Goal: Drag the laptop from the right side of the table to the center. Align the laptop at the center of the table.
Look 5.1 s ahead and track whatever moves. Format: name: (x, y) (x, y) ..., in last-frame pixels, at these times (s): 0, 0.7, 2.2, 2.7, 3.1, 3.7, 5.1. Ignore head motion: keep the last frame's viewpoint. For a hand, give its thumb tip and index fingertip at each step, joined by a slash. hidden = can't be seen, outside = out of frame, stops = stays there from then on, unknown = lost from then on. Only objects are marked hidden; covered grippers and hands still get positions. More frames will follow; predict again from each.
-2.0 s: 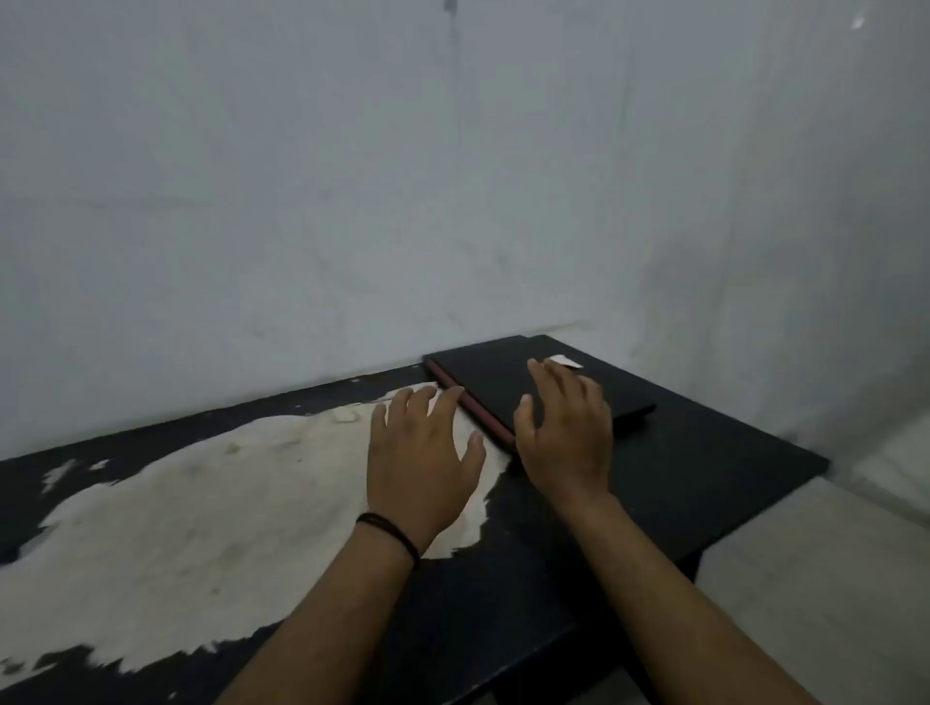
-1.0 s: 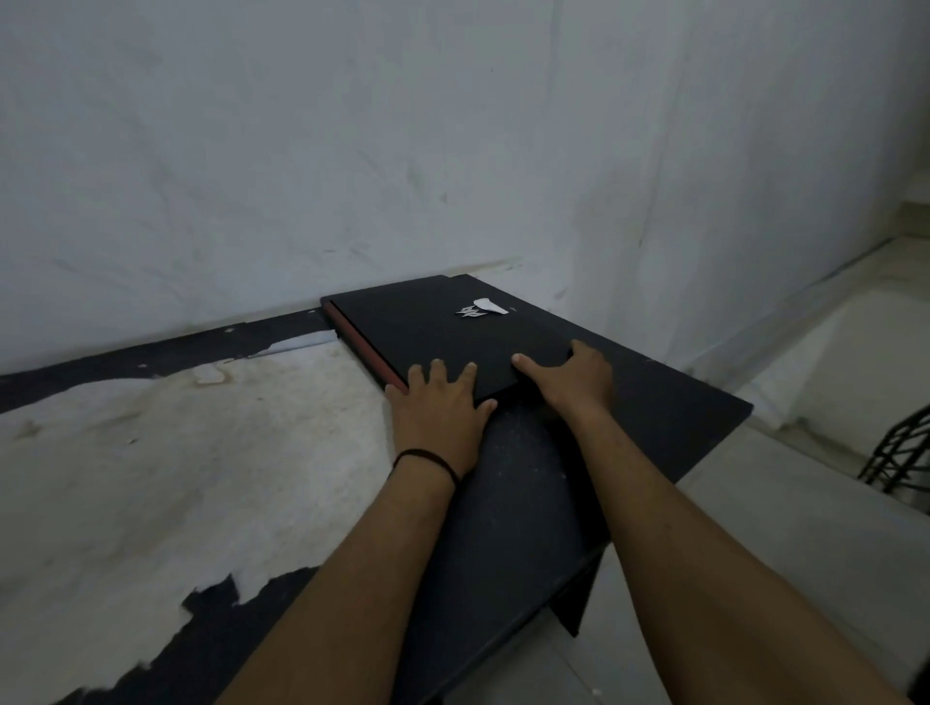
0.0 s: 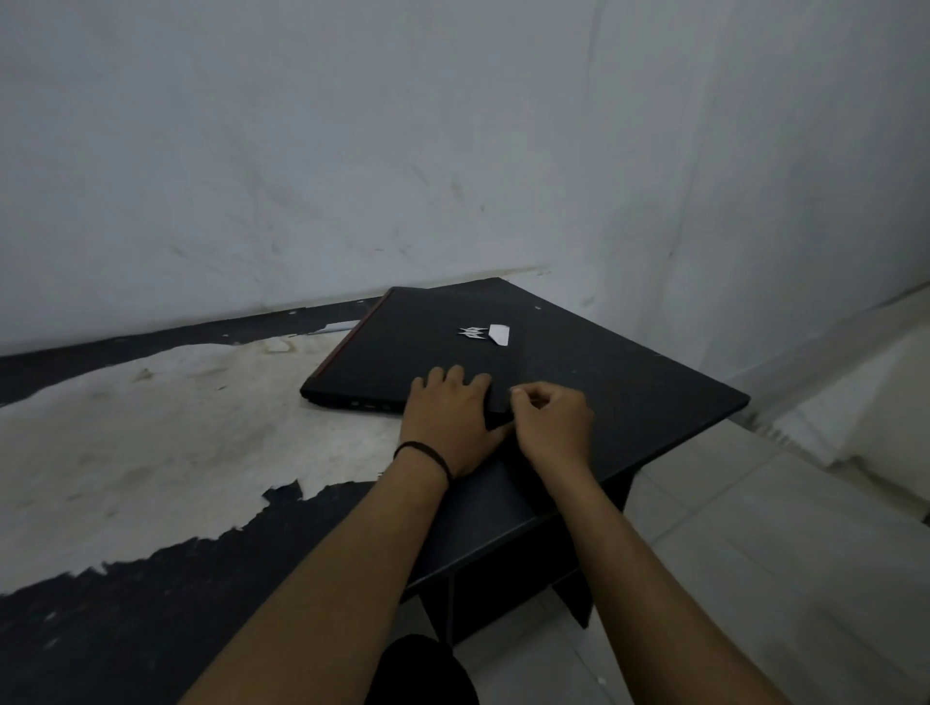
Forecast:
black laptop with white sticker: (429, 342) (383, 351) (358, 338) (347, 350) (297, 362) (99, 429) (86, 466)
left hand: (509, 423)/(481, 381) (426, 433)/(420, 387) (336, 392)/(327, 360) (286, 406)/(299, 370) (193, 419)/(225, 363) outside outside
right hand: (520, 393)/(508, 395) (464, 365)/(475, 381) (394, 380)/(393, 349) (418, 388)/(411, 346) (370, 396)/(349, 367) (213, 470)/(188, 432) (246, 449)/(323, 422)

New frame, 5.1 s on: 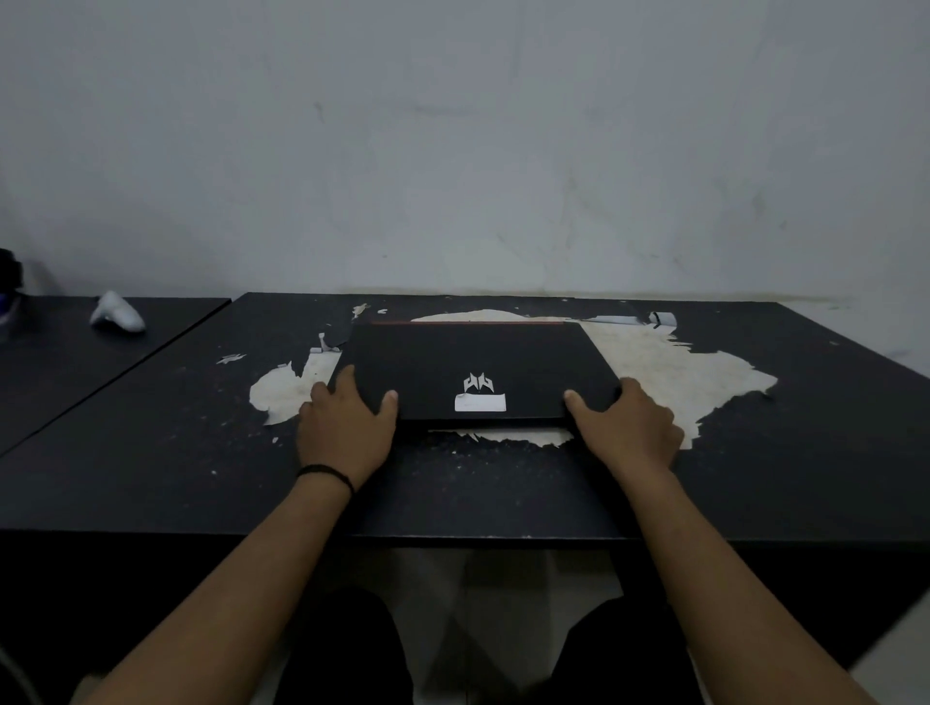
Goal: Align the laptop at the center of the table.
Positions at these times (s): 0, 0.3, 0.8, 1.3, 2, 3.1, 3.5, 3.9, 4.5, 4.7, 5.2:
black laptop with white sticker: (474, 372) (478, 371) (484, 391) (488, 418) (482, 424) stops
left hand: (391, 391)/(346, 372) (383, 385)/(347, 375) (353, 414)/(348, 410) (341, 440)/(303, 461) (326, 463)/(295, 448) (440, 500)/(392, 451) (437, 502)/(388, 457) (437, 500)/(390, 456) (437, 496)/(388, 454) (438, 494)/(388, 454) (457, 391)/(420, 374)
right hand: (569, 392)/(616, 391) (578, 387)/(616, 375) (611, 413)/(633, 401) (633, 448)/(645, 435) (622, 459)/(638, 445) (544, 511)/(584, 460) (543, 511)/(585, 470) (540, 508)/(583, 474) (544, 498)/(579, 461) (541, 500)/(579, 464) (539, 355)/(543, 353)

